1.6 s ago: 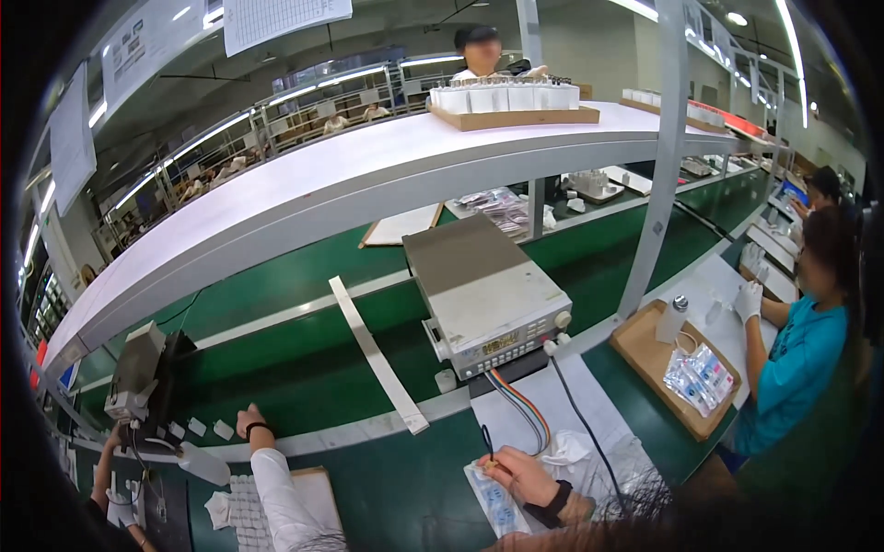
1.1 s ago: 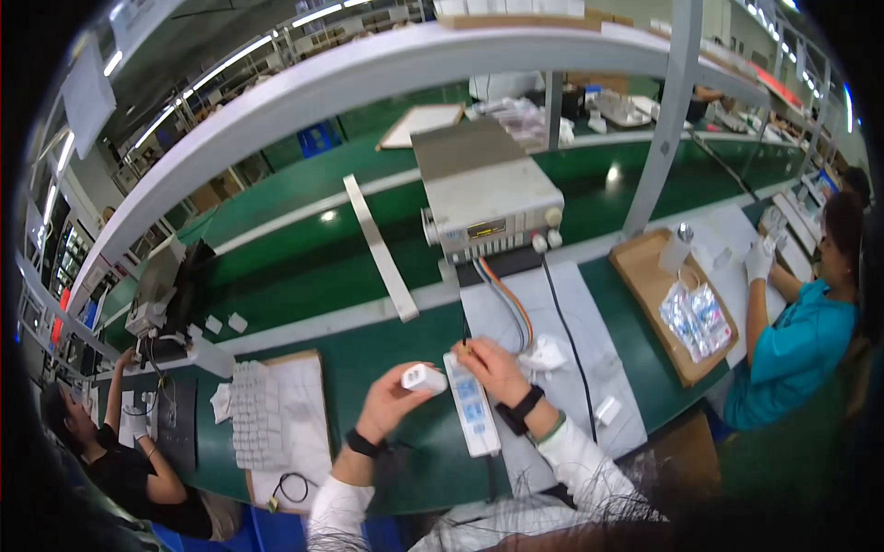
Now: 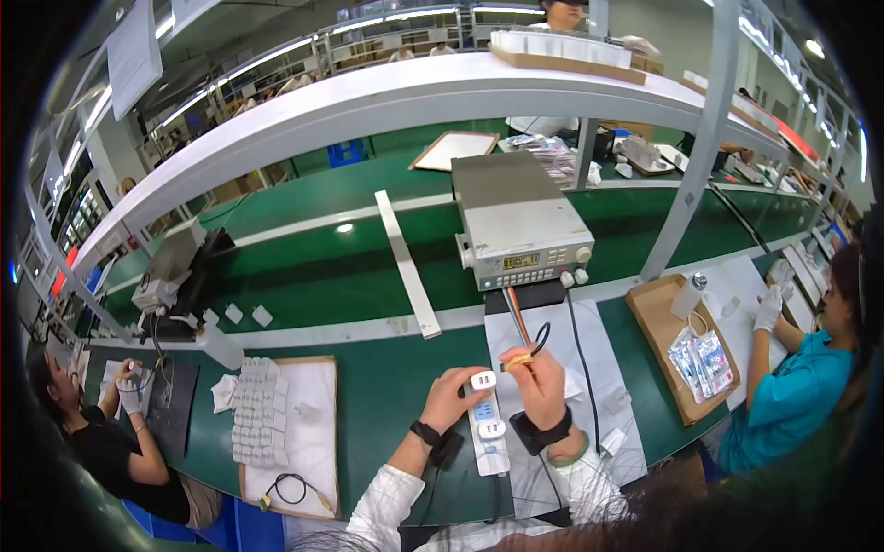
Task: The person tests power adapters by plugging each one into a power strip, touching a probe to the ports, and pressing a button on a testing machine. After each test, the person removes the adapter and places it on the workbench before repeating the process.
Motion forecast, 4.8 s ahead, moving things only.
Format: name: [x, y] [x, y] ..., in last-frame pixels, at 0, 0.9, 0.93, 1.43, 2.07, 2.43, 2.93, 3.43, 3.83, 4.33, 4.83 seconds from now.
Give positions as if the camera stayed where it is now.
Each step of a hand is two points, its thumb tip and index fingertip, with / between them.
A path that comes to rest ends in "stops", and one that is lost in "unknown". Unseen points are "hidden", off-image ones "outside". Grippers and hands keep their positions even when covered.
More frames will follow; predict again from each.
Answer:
test probe with yellow plug and black cable: [518, 360] [491, 421] [488, 420] [506, 428] [494, 428] [486, 424] [491, 424] [494, 424] [492, 367] [487, 373] [493, 379]
white USB power adapter: [482, 381] [427, 303] [428, 293] [456, 292] [456, 292] [456, 292] [456, 292] hidden hidden hidden hidden
white USB power adapter: [490, 429] [490, 429] [490, 429] [490, 429] [490, 429] [490, 429] [490, 429] [484, 429] [493, 428] [428, 315] [456, 295]
white USB power adapter: [261, 316] [261, 316] [261, 316] [261, 316] [337, 280] [474, 353] [478, 378] stops
left hand: [485, 394]/[481, 372] [438, 320]/[434, 293] [431, 309]/[429, 284] [397, 288]/[394, 281] [337, 303]/[336, 288] [461, 377]/[459, 352] [473, 397]/[473, 370] [488, 442]/[487, 418] [492, 443]/[493, 420] [436, 331]/[429, 300] [408, 292]/[404, 281]
right hand: [506, 368]/[504, 363] [488, 433]/[487, 423] [485, 433]/[484, 422] [500, 438]/[498, 430] [490, 442]/[487, 431] [485, 435]/[484, 424] [488, 434]/[487, 423] [496, 429]/[494, 420] [493, 373]/[487, 365] [485, 382]/[481, 369] [490, 387]/[487, 373]

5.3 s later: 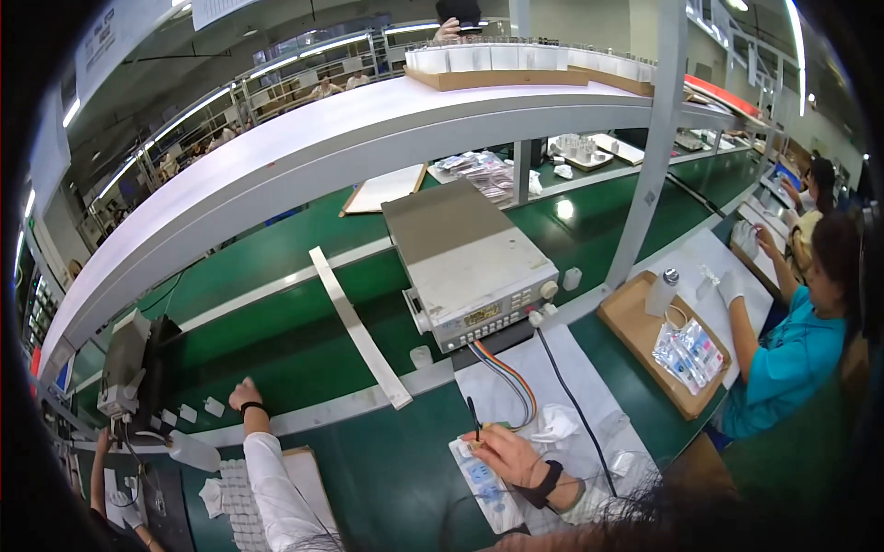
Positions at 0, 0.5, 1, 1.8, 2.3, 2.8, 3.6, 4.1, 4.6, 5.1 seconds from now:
test probe with yellow plug and black cable: [477, 442] [461, 434] [465, 436] [497, 472] [492, 487] [493, 483] [481, 484] [485, 485] [489, 483] [516, 472]
white USB power adapter: [466, 447] [466, 447] [466, 447] [466, 440] [386, 375] [419, 354] [419, 354] hidden hidden hidden
white USB power adapter: [333, 475] [463, 495] [496, 491] [485, 491] [485, 491] [485, 491] [485, 491] [485, 491] [485, 491] [493, 484]
white USB power adapter: [214, 406] [214, 406] [214, 406] [214, 406] [214, 406] [214, 406] [297, 380] [457, 437] [463, 447] [463, 447]
left hand: [256, 391]/[250, 384] [450, 491]/[438, 464] [481, 493]/[473, 468] [472, 451]/[461, 432] [396, 383]/[382, 358] [376, 353]/[370, 344] [284, 378]/[283, 364] [446, 445]/[438, 421] [456, 463]/[448, 440] [502, 490]/[496, 467]
right hand: [477, 452]/[469, 436] [466, 443]/[458, 429] [467, 444]/[462, 430] [497, 476]/[491, 471] [493, 493]/[488, 481] [502, 492]/[493, 482] [484, 494]/[473, 485] [487, 496]/[483, 483] [490, 494]/[486, 479] [516, 476]/[514, 473]

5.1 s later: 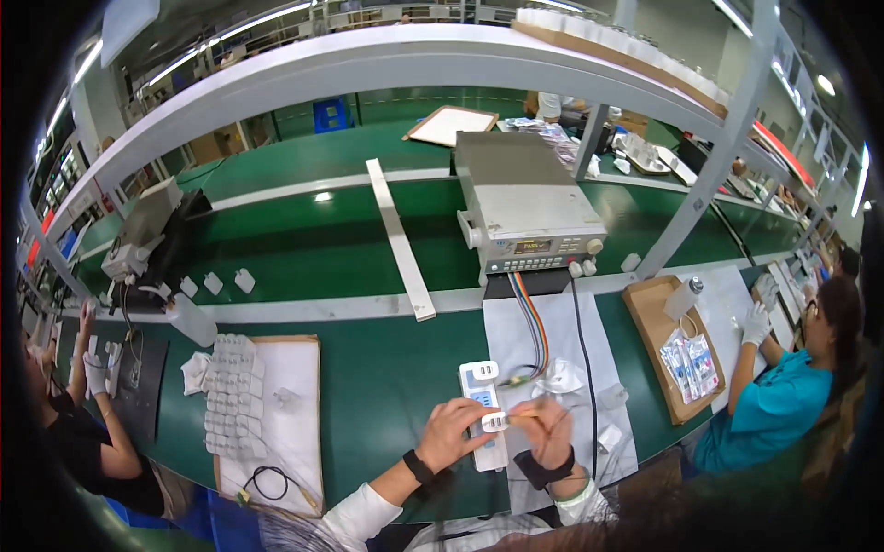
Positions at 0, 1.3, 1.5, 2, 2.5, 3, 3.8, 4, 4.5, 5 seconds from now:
test probe with yellow plug and black cable: [519, 414] [480, 369] [484, 368] [473, 371] [475, 369] [475, 363] [482, 366] [501, 363] [507, 418] [485, 419]
white USB power adapter: [493, 421] [441, 283] [451, 279] [451, 279] [451, 279] hidden hidden hidden hidden hidden
white USB power adapter: [483, 371] [483, 371] [483, 371] [483, 371] [483, 371] [483, 371] [475, 375] [480, 374] [491, 370] [419, 294]
white USB power adapter: [245, 280] [245, 280] [245, 280] [279, 259] [311, 240] [484, 411] [495, 423] stops
left hand: [494, 434]/[496, 409] [428, 287]/[432, 265] [396, 276]/[405, 258] [259, 275]/[255, 269] [290, 261]/[293, 234] [462, 427]/[462, 399] [471, 389]/[469, 360] [476, 389]/[476, 365] [484, 385]/[485, 361] [416, 305]/[408, 275]
right hand: [519, 418]/[517, 415] [474, 382]/[477, 364] [477, 383]/[480, 365] [472, 384]/[472, 365] [471, 382]/[471, 365] [477, 376]/[470, 352] [483, 373]/[483, 362] [500, 372]/[494, 363] [501, 425]/[500, 418] [486, 430]/[483, 415]

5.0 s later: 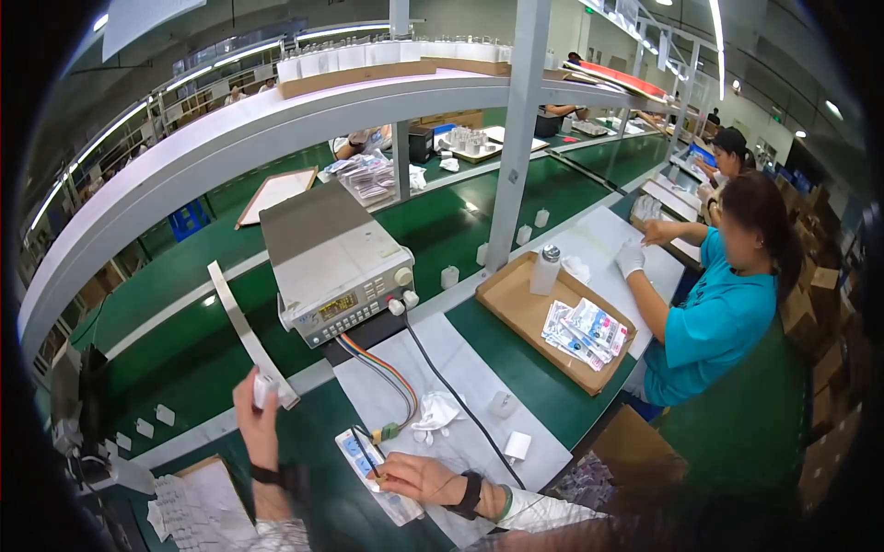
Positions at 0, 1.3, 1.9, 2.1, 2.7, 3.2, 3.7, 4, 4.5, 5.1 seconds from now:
test probe with yellow plug and black cable: [378, 477] [391, 471] [389, 490] [385, 489] [382, 480] [384, 479] [386, 476] [394, 466] [359, 428] [351, 436]
white USB power adapter: [264, 391] [301, 352] [301, 352] [301, 352] hidden hidden hidden hidden hidden hidden
white USB power adapter: [374, 482] [374, 482] [374, 482] [374, 482] [374, 482] [374, 482] [374, 482] [376, 481] [379, 482] [285, 361]
white USB power adapter: [164, 414] [164, 414] [178, 397] [181, 394] [345, 436] stops
left hand: [275, 397]/[256, 373] [307, 447]/[291, 445] [181, 412]/[178, 407] [190, 400]/[182, 391] [358, 450]/[342, 429] [359, 450]/[344, 431] [367, 475]/[350, 451] [396, 493]/[382, 467] [399, 492]/[390, 465] [298, 365]/[289, 345]
right hand: [384, 487]/[376, 474] [394, 480]/[382, 468] [395, 496]/[380, 483] [392, 497]/[381, 482] [389, 489]/[377, 474] [389, 490]/[381, 474] [392, 485]/[383, 470] [391, 468]/[384, 458] [363, 431]/[355, 423] [359, 444]/[347, 428]

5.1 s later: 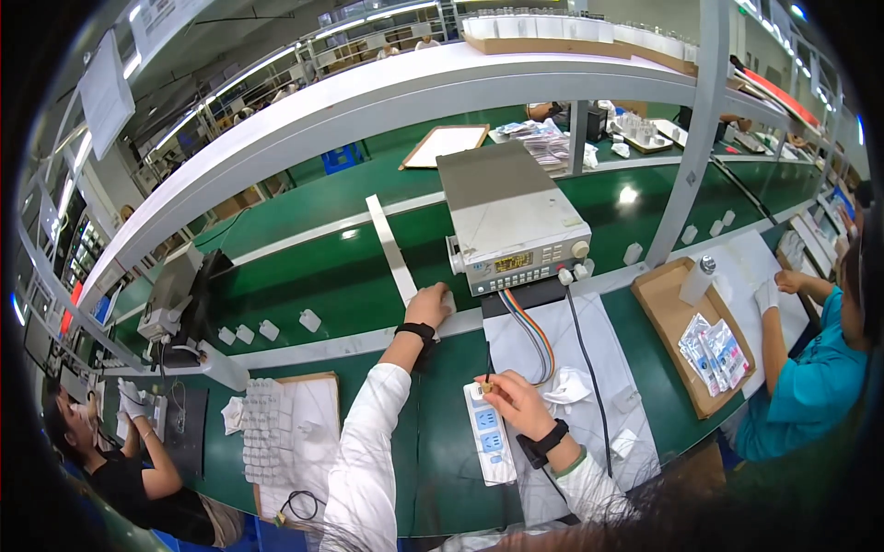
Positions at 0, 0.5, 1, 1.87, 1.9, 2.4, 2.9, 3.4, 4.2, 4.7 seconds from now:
test probe with yellow plug and black cable: [485, 386] [489, 391] [494, 382] [487, 383] [486, 384] [514, 411] [507, 431] [501, 439] stops
white USB power adapter: [447, 299] [470, 298] [470, 298] [470, 298] [470, 298] hidden hidden hidden hidden hidden
white USB power adapter: [475, 395] [475, 395] [475, 395] [475, 395] [477, 391] [488, 386] [457, 363] [446, 304] [470, 295] [470, 295]
white USB power adapter: [309, 320] [364, 352] [421, 380] [495, 439] stops
white USB power adapter: [269, 330] [269, 330] [269, 330] [269, 330] [269, 330] [269, 330] [269, 330] [269, 330] [396, 318] [484, 391]
left hand: [449, 306]/[445, 285] [322, 318]/[320, 312] [426, 397]/[421, 370] [475, 412]/[469, 388] [475, 407]/[468, 384] [488, 403]/[484, 379] [467, 377]/[458, 350] [448, 308]/[446, 283] [395, 334]/[389, 311] [483, 403]/[478, 378]
right hand: [488, 396]/[483, 378] [491, 400]/[486, 382] [494, 397]/[491, 370] [487, 393]/[485, 374] [487, 393]/[486, 375] [510, 417]/[510, 411] [500, 441]/[501, 430] stops

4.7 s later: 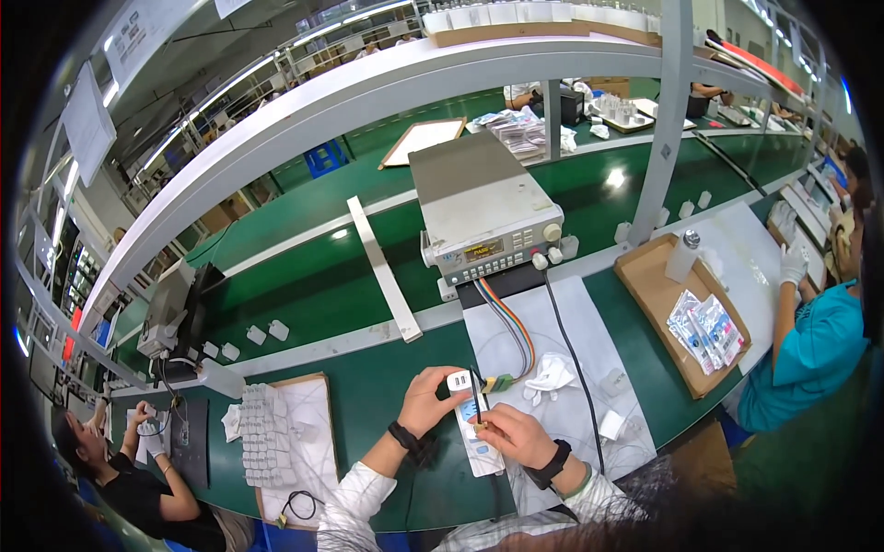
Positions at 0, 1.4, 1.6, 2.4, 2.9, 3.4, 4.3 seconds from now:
test probe with yellow plug and black cable: [479, 425] [466, 368] [469, 367] [466, 375] [471, 364] stops
white USB power adapter: [472, 431] [432, 412] [405, 318] [429, 290] [429, 290] hidden hidden
white USB power adapter: [279, 330] [279, 330] [279, 330] [273, 334] [400, 369] [476, 428] [476, 425]
left hand: [465, 394]/[458, 369] [459, 418]/[448, 391] [416, 331]/[403, 304] [306, 323]/[304, 317] [411, 378]/[402, 350] [486, 436]/[478, 410] [468, 392]/[457, 365]
right hand: [479, 436]/[479, 420] [468, 377]/[469, 364] [467, 378]/[467, 364] [470, 384]/[466, 372] [473, 375]/[470, 362] stops

